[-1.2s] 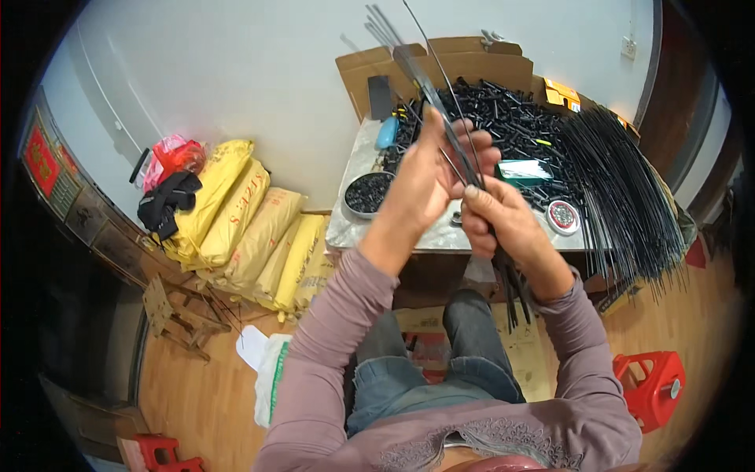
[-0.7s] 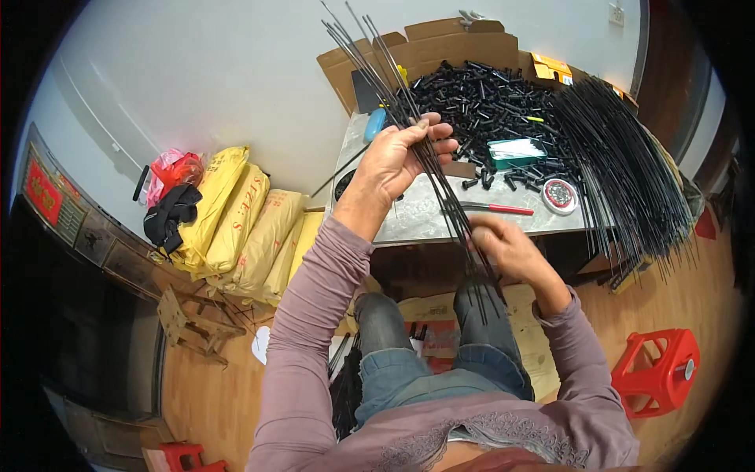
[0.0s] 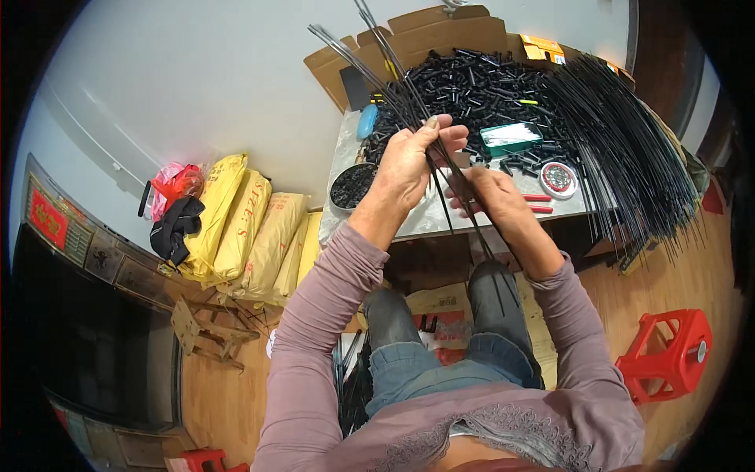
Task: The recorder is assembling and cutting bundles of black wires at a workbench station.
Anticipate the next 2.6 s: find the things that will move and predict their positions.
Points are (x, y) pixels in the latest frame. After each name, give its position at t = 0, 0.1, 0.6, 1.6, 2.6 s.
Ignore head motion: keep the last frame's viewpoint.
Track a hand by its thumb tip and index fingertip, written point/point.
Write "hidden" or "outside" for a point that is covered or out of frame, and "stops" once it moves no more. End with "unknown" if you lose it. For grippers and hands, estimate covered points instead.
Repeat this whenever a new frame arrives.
bundle of thin black wires: (441, 159) (448, 161) (527, 166) (462, 136) (437, 207)
left hand: (433, 117)/(449, 122) (438, 118)/(455, 123) (312, 68)/(333, 75) (448, 92)/(470, 96) (448, 213)/(459, 214)
right hand: (469, 171)/(455, 188) (453, 167)/(444, 179) (504, 118)/(498, 129) (484, 199)/(483, 194) (453, 151)/(439, 117)

